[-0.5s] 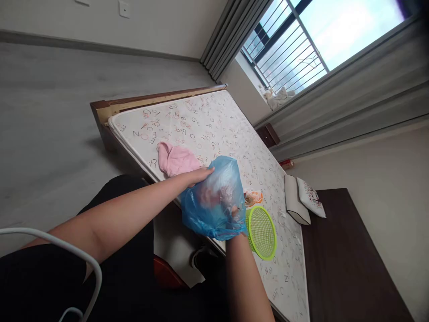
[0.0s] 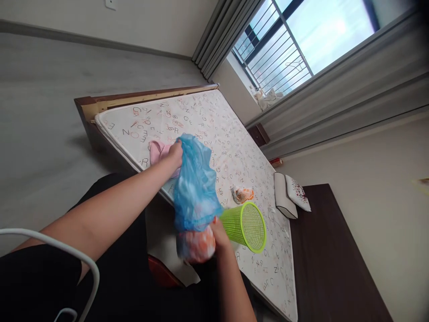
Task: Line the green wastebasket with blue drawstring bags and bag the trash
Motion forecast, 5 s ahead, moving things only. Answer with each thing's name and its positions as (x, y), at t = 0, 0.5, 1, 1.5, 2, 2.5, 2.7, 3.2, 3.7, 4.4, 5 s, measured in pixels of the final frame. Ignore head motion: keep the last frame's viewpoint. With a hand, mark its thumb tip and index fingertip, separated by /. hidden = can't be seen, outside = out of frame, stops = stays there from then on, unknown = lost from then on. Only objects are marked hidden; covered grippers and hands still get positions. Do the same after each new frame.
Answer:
blue drawstring bag: (194, 183) (175, 188) (180, 192) (192, 184) (203, 178) (208, 175) (200, 173) (199, 158) (192, 158) stops
blue drawstring bag: (194, 214) (194, 214) (194, 214) (194, 214) (194, 214) (197, 211) (193, 208) (195, 204) (210, 199) (208, 198) (205, 200)
round white and orange trash bundle: (196, 242) (250, 197) (228, 175) stops
left hand: (194, 139)/(197, 144) (195, 155)/(193, 145) (210, 173)/(212, 168) unknown
right hand: (200, 218)/(200, 216) (260, 197)/(256, 189) (204, 175)/(207, 171) (221, 192)/(221, 192) (220, 220)/(218, 219) (203, 219)/(201, 215) (199, 222)/(199, 216) (195, 224)/(195, 224) (224, 205)/(220, 200) (222, 205)/(221, 204) (223, 209)/(228, 201)

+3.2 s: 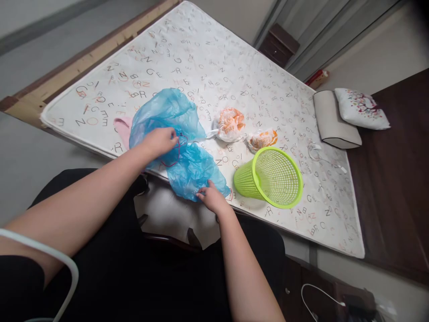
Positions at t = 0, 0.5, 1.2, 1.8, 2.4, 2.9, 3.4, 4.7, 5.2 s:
blue drawstring bag: (195, 174) (202, 162) (197, 162) (194, 166) (202, 170) (195, 162) (185, 178) (220, 156) (303, 170)
left hand: (178, 139)/(176, 140) (197, 175)/(207, 158) (197, 159)/(196, 162) (188, 149)/(189, 152) (183, 159)/(192, 154) (176, 140)/(180, 136) (189, 157)/(193, 148) unknown
right hand: (197, 195)/(198, 194) (219, 165)/(216, 160) (219, 166)/(219, 164) (221, 170)/(227, 157) (228, 167)/(231, 165) (215, 169)/(228, 156) (216, 168)/(214, 164) (214, 173)/(219, 155) (296, 186)/(293, 181)

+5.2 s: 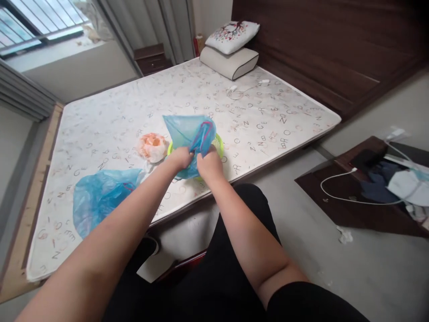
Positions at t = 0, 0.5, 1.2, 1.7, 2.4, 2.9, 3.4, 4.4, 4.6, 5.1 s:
blue drawstring bag: (192, 139) (200, 154) (195, 163) (186, 166) (145, 202) (150, 198) (152, 197) (153, 206) (154, 210) (157, 203)
green mesh wastebasket: (200, 157) (200, 157) (200, 157) (190, 157) (150, 191) (151, 190) (152, 189) (155, 204) (157, 209) (160, 202)
left hand: (193, 153)/(192, 155) (190, 144)/(190, 142) (155, 159)/(163, 161) (173, 172)/(168, 167) unknown
right hand: (200, 152)/(199, 150) (227, 140)/(225, 142) (227, 147)/(229, 140) (211, 152)/(215, 151) (176, 180)/(173, 179) (184, 168)/(184, 166) (180, 163)/(180, 162) (167, 163)/(169, 162) (153, 170)/(163, 175) (166, 169)/(171, 171)

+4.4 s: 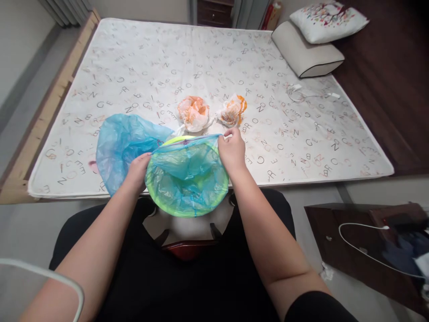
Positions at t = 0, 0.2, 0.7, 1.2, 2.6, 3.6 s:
blue drawstring bag: (188, 176) (187, 181) (187, 174) (182, 169) (155, 195) (165, 185)
green mesh wastebasket: (187, 175) (186, 182) (184, 175) (171, 172) (119, 212) (131, 191)
left hand: (157, 155)/(156, 157) (162, 161)/(164, 162) (163, 172)/(161, 174) (141, 153)/(150, 162) (141, 181)/(137, 191) (130, 146)/(133, 138)
right hand: (221, 137)/(222, 137) (205, 139)/(209, 149) (211, 143)/(213, 147) (213, 163)/(215, 149) unknown

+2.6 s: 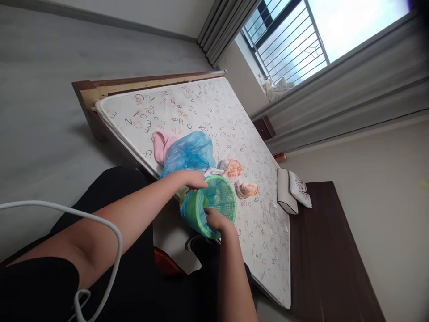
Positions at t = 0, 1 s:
left hand: (207, 188)/(198, 191) (220, 167)/(216, 159)

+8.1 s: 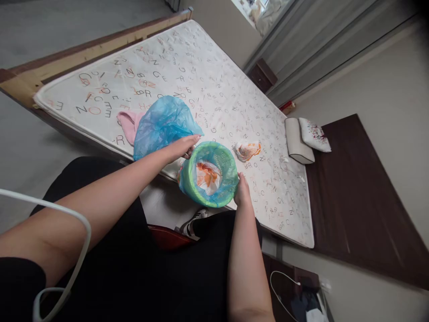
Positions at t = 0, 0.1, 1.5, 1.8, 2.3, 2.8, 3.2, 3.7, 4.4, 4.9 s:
blue drawstring bag: (210, 174) (211, 174) (227, 162) (227, 162) (227, 162) (227, 162) (222, 160) (236, 158) (232, 159) (236, 161)
green mesh wastebasket: (210, 174) (212, 174) (224, 161) (224, 161) (224, 161) (224, 161) (215, 160) (241, 166) (221, 164) (237, 166)
left hand: (200, 139)/(200, 137) (199, 138)/(200, 137) (201, 145)/(200, 136) (200, 147)/(203, 139) (185, 136)/(187, 129) (178, 122)/(180, 123) (209, 156)/(207, 151) (216, 166)/(208, 161) (216, 168)/(220, 150) (218, 182)/(222, 170)
right hand: (239, 173)/(232, 173) (236, 172)/(233, 172) (227, 159)/(236, 149) (186, 161)/(201, 136) (178, 158)/(190, 129) (188, 148)/(198, 130) (230, 157)/(224, 162) (220, 157)/(213, 155) (212, 171)/(213, 164) (231, 157)/(234, 156)

